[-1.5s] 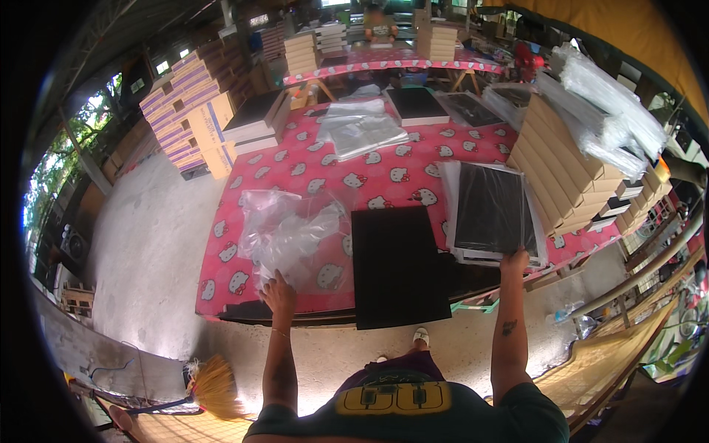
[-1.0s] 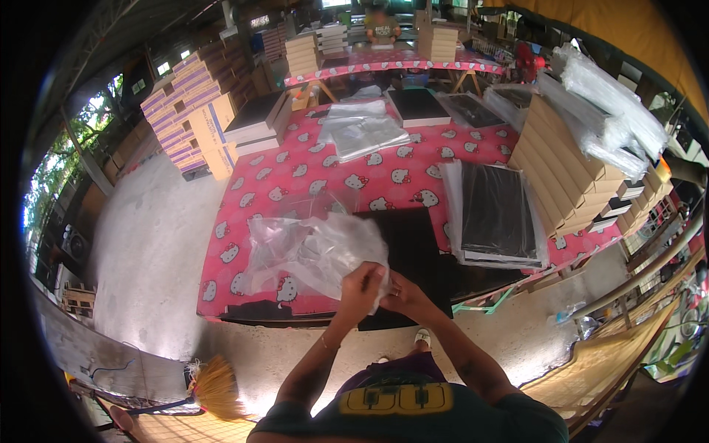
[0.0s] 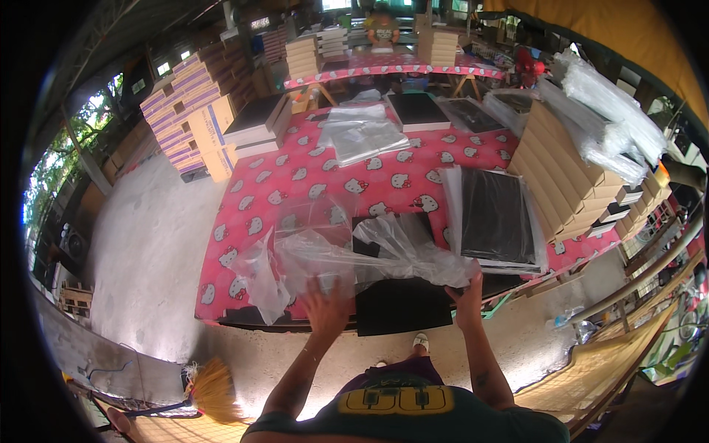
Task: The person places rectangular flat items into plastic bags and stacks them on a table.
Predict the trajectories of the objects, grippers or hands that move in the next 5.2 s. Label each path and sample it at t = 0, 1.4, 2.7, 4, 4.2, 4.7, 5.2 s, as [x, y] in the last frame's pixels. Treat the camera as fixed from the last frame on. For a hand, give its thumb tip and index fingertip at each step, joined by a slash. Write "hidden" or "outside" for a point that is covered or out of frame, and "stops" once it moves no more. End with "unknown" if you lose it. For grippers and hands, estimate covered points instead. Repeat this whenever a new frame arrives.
clear plastic bag: [412, 250] [399, 289] [412, 267] [416, 301] [398, 298] [394, 321] [386, 313]
clear plastic bag: [321, 259] [311, 248] [308, 252] [317, 253] stops
clear plastic bag: [261, 277] [246, 267] stops
left hand: [348, 298]/[340, 278] [368, 261]/[365, 264] [324, 275]/[322, 262] [370, 302]/[377, 297] [346, 298]/[339, 291] [352, 288]/[351, 295] [338, 279]/[355, 283]
right hand: [468, 276]/[472, 264] [464, 259]/[454, 255] [462, 271]/[468, 257] [455, 293]/[455, 287] [456, 302]/[462, 299] [450, 299]/[438, 305] [437, 338]/[436, 338]

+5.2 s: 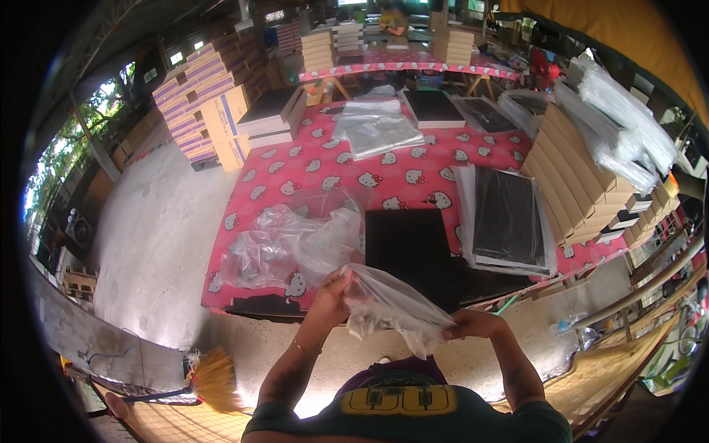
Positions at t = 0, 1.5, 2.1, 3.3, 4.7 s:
black and white flat board: [411, 261] [411, 263] [413, 272] [406, 205] [509, 219]
clear plastic bag: [395, 308] [416, 332] [418, 317] [405, 200] [509, 219]
left hand: [350, 272]/[366, 277] [370, 333]/[366, 320] [354, 316]/[354, 303] [361, 253]/[363, 252] [336, 276]/[331, 269]
right hand: [445, 335]/[444, 335] [464, 326]/[466, 308] [481, 310]/[484, 299] [471, 277]/[464, 278] [540, 256]/[537, 256]

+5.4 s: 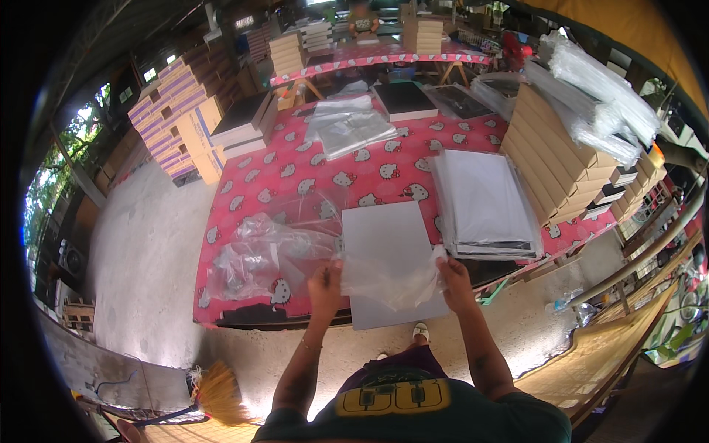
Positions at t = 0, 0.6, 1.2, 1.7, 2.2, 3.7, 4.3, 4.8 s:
clear plastic bag: [390, 279] [403, 288] [395, 305] [397, 309] [382, 299] [411, 304] [387, 306] [401, 309]
clear plastic bag: [301, 246] [314, 258] [302, 246] stops
left hand: [339, 265]/[336, 269] [384, 279]/[370, 246] [384, 273]/[380, 275] [389, 293]/[388, 288] [340, 280]/[340, 274] [355, 313]/[358, 308] [342, 288]/[355, 288] [340, 297]/[348, 296]
right hand: [438, 263]/[433, 261] [438, 266]/[426, 272] [411, 276]/[417, 264] [406, 287]/[407, 291] [428, 281]/[424, 274] [466, 283]/[446, 288] [432, 315]/[429, 319] [460, 308]/[444, 310]

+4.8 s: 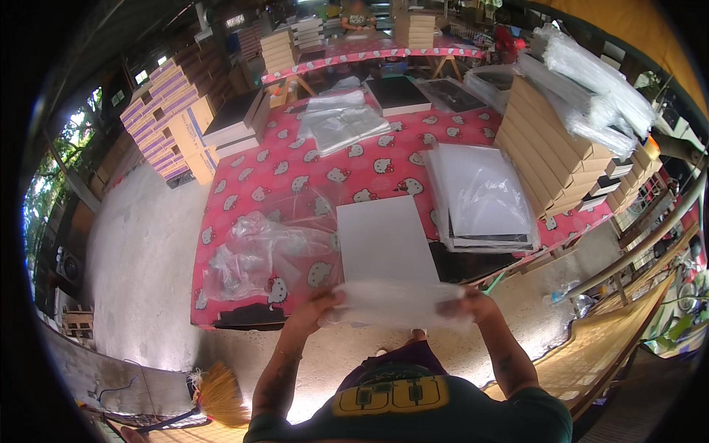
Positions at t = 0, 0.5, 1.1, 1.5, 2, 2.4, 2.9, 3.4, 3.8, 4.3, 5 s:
black and white flat board: [385, 253] [389, 260] [386, 269] [394, 266] [396, 239] [414, 324] [366, 195] [461, 163] [485, 185] [482, 192] [482, 192]
clear plastic bag: [399, 305] [401, 329] [400, 317] [393, 276] [396, 241] [414, 324] [366, 195] [461, 163] [485, 183] [482, 190] [482, 190]
clear plastic bag: [239, 264] [239, 264] [239, 264] [239, 264] [239, 264] [239, 264] [239, 264] [239, 264] [239, 264] [251, 265] [359, 278]
left hand: [337, 294]/[345, 293] [358, 332]/[353, 320] [344, 323]/[345, 315] [299, 281]/[304, 256] [328, 278]/[331, 270] [361, 297]/[363, 294] [349, 260]/[354, 255] [370, 293]/[377, 298] [310, 297]/[311, 293] [267, 280]/[264, 274] [378, 292]/[374, 293]
right hand: [459, 302]/[442, 305] [446, 316]/[447, 302] [461, 303]/[459, 297] [494, 255]/[482, 236] [454, 261]/[447, 255] [452, 276]/[443, 268] [461, 248]/[449, 234] [509, 204]/[504, 193] [523, 209]/[523, 205] [491, 240]/[492, 236] [385, 293]/[378, 286]

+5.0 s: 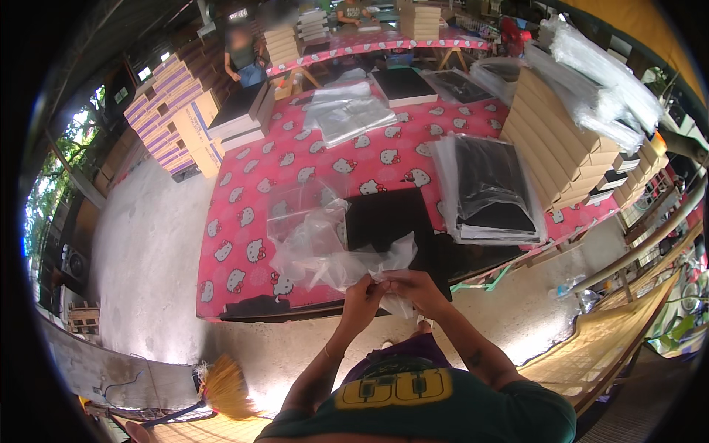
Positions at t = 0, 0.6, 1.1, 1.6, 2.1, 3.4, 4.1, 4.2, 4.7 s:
clear plastic bag: [366, 269] [390, 276] [387, 282] [388, 277] [397, 279] [395, 278] [394, 307] [405, 290] [380, 288]
clear plastic bag: [310, 241] [308, 257] [308, 257] [308, 257] [308, 257] [306, 237] [289, 241] stops
left hand: [384, 284]/[380, 284] [393, 280]/[381, 263] [378, 281]/[377, 277] [361, 270]/[360, 266] [328, 275]/[328, 270] [305, 256]/[295, 247] [393, 297]/[405, 277] [392, 289]/[395, 278] [346, 289]/[342, 275]
right hand: [392, 284]/[384, 277] [401, 282]/[395, 274] [411, 281]/[409, 265] [425, 253]/[430, 259] [436, 261]/[443, 245] [438, 274]/[436, 261] [429, 288]/[431, 279] [439, 272]/[444, 266] [452, 273]/[459, 268]

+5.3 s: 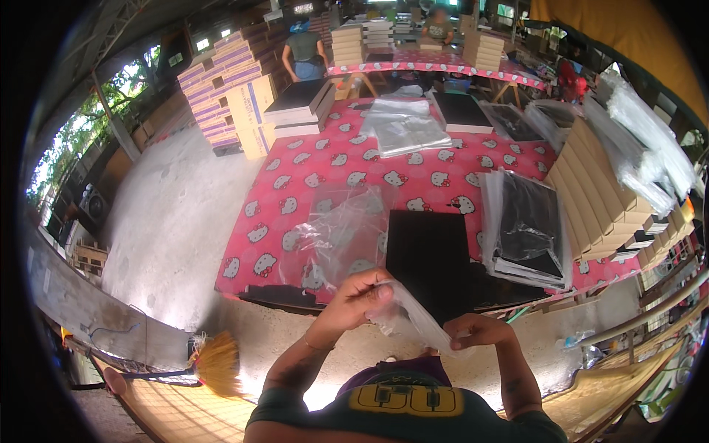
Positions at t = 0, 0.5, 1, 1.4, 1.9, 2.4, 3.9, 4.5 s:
black and white flat board: [429, 264] [429, 264] [429, 264] [427, 267] [417, 269] [434, 277] [400, 185] [418, 230]
clear plastic bag: [410, 313] [440, 305] [443, 320] [423, 337] [413, 341] [435, 328] [396, 180] [416, 223]
left hand: [385, 288]/[394, 294] [390, 305]/[399, 304] [382, 324]/[389, 321] [382, 331]/[378, 315] [373, 328]/[353, 311] [386, 328]/[387, 311] [359, 222]/[361, 222] [362, 247]/[365, 246]
right hand: [453, 349]/[450, 346] [500, 312]/[485, 310] [502, 305]/[486, 301] [468, 337]/[472, 319] [462, 344]/[461, 328] [491, 332]/[492, 322] [497, 264]/[495, 254] [480, 260]/[479, 253]

